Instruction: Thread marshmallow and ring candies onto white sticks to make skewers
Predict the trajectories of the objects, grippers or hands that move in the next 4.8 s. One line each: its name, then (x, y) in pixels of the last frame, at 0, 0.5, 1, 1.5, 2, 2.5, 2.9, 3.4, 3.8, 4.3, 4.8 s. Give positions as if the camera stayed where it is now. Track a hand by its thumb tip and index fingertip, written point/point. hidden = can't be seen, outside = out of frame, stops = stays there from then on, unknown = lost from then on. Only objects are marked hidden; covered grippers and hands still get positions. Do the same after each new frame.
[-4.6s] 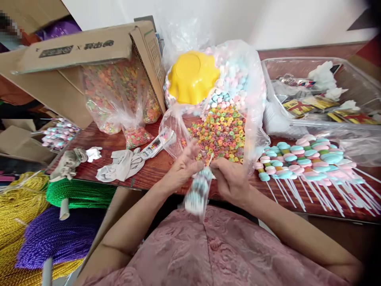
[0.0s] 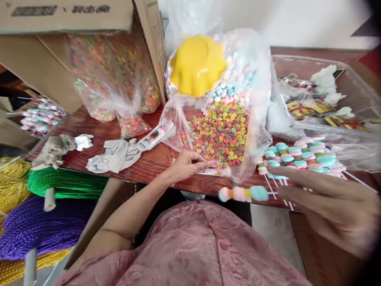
marshmallow and ring candy skewer: hidden (210, 171) (209, 179) (203, 182) (204, 164) (220, 179) (230, 165) (222, 177) (214, 182) (209, 187) (209, 185)
clear printed plastic sleeve: (210, 168) (212, 154) (213, 157) (207, 147) (212, 155) (196, 164) (196, 165) (203, 170) (202, 178) (204, 187) (212, 158)
left hand: (209, 165)/(205, 169) (220, 153)/(209, 158) (206, 151)/(201, 155) (203, 144)/(194, 150) (210, 156)/(203, 160) (188, 162)/(182, 164) (195, 172)/(188, 174) (202, 177)/(196, 180) (210, 187)/(214, 179) (204, 192)/(215, 166) (205, 191)/(224, 170)

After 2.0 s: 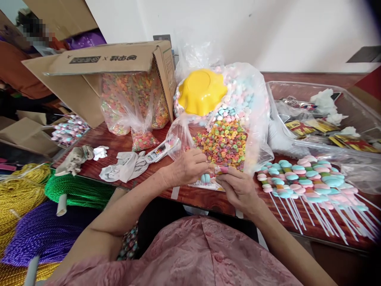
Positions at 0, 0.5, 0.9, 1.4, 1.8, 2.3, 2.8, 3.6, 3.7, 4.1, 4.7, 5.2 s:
marshmallow and ring candy skewer: (205, 178) (221, 193) (230, 180) (223, 192) (216, 196) (211, 202) (211, 199) (234, 145) (225, 145) (212, 150) (199, 149) (199, 151)
clear printed plastic sleeve: (213, 169) (199, 178) (199, 179) (205, 184) (204, 192) (206, 202) (214, 173) (225, 127) (213, 126) (196, 129) (184, 134) (181, 138)
left hand: (211, 170)/(205, 174) (192, 175)/(186, 177) (197, 186)/(191, 187) (204, 191)/(199, 194) (211, 202)/(216, 194) (206, 206)/(217, 181) (207, 205)/(226, 185) (223, 158)/(205, 123) (211, 139)/(200, 117) (212, 126)/(207, 141) (197, 135)/(201, 146) (200, 136)/(205, 147)
right hand: (221, 180)/(215, 185) (251, 194)/(244, 195) (264, 191)/(258, 192) (255, 197)/(248, 199) (246, 199)/(239, 200) (241, 202)/(236, 210) (233, 201)/(230, 207) (242, 168)/(238, 172) (237, 169)/(233, 172) (229, 172)/(225, 169) (215, 162)/(215, 169) (215, 167)/(209, 166)

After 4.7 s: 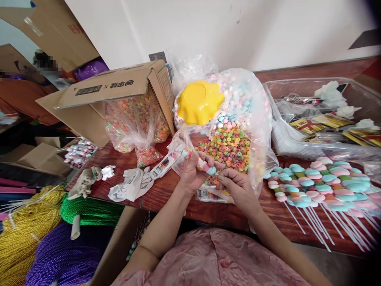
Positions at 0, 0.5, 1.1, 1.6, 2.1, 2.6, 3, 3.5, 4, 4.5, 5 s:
marshmallow and ring candy skewer: (201, 164) (202, 165) (199, 171) (199, 170) (197, 171) (197, 171) (195, 170) (195, 169) (201, 161) (229, 193) (234, 211)
clear printed plastic sleeve: (185, 151) (182, 155) (180, 155) (180, 160) (186, 157) (195, 169) (193, 168) (194, 166) (200, 159) (229, 193) (234, 211)
left hand: (197, 152)/(203, 161) (201, 152)/(207, 162) (198, 158)/(204, 167) (195, 160)/(202, 168) (194, 161)/(205, 171) (185, 157)/(190, 158) (205, 164)/(207, 175) (208, 168)/(212, 183) (220, 175)/(223, 183) (235, 221)/(221, 230) (221, 214)/(217, 212)
right hand: (220, 175)/(221, 183) (221, 181)/(214, 180) (215, 184)/(212, 190) (215, 183)/(215, 190) (209, 188)/(207, 194) (216, 184)/(212, 188) (214, 185)/(211, 193) (214, 189)/(212, 196) (213, 187)/(212, 195) (225, 197)/(214, 198) (224, 208)/(219, 193)

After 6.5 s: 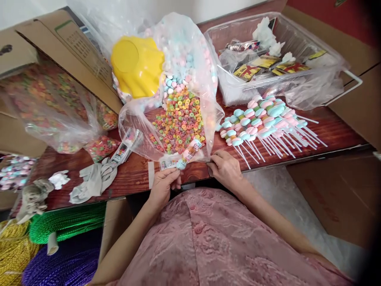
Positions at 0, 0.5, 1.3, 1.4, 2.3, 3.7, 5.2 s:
marshmallow and ring candy skewer: (189, 155) (190, 154) (184, 150) (185, 150) (204, 197) hidden hidden
clear printed plastic sleeve: (190, 153) (191, 152) (185, 148) (186, 147) (209, 199) hidden hidden
gold twist tie: hidden (207, 154) (171, 164) (171, 162) (179, 183) hidden hidden
left hand: (181, 172)/(182, 176) (181, 170)/(181, 181) (176, 166)/(178, 177) (175, 166)/(177, 178) (178, 191)/(178, 195) (162, 148)/(158, 129) (179, 163)/(182, 162)
right hand: (210, 162)/(210, 165) (214, 158)/(211, 155) (182, 168)/(172, 164) (182, 168)/(175, 158) (184, 188)/(184, 189) (166, 151)/(168, 156) (232, 147)/(228, 146)

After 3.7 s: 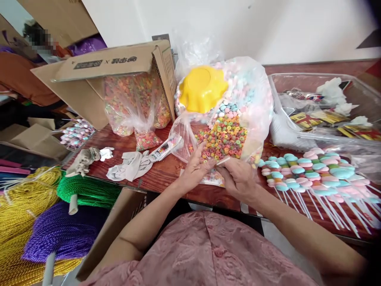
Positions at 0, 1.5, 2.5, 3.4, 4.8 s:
marshmallow and ring candy skewer: hidden hidden (293, 176) (229, 188) (225, 190)
left hand: (214, 164)/(212, 144) (212, 181)/(213, 181) (203, 182)/(203, 185) (204, 182)/(202, 184) (208, 185)/(206, 187)
right hand: (217, 168)/(217, 173) (284, 190)/(278, 187) (295, 200)/(297, 193) (260, 198)/(253, 197) (252, 200)/(248, 198)

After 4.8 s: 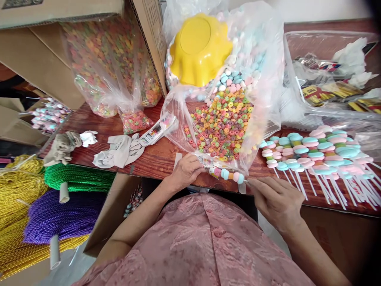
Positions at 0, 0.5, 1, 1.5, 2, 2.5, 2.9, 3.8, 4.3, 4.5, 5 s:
marshmallow and ring candy skewer: (225, 174) (220, 172) (214, 173) (210, 172) (213, 172) (216, 176) (214, 175) (208, 174) (209, 177) (208, 178) (211, 174)
clear printed plastic sleeve: (207, 166) (206, 167) (205, 171) (203, 171) (206, 173) (209, 177) (208, 174) (204, 175) (206, 176) (206, 177) (210, 174)
left hand: (207, 170)/(204, 171) (207, 172)/(209, 162) (200, 169)/(202, 171) (200, 171)/(201, 171) (208, 182)/(206, 176) (219, 195)/(217, 184) (219, 186)/(216, 179) (211, 187)/(207, 177) (216, 183)/(208, 181) (216, 184)/(208, 180) (205, 175)/(205, 170)
right hand: (253, 183)/(249, 182) (247, 182)/(239, 180) (241, 180)/(235, 180) (235, 177)/(230, 180) (243, 171)/(237, 175) (243, 171)/(239, 173) (242, 177)/(237, 181) (233, 173)/(231, 178) (232, 179)/(229, 184) (228, 178)/(226, 184) (233, 177)/(228, 179)

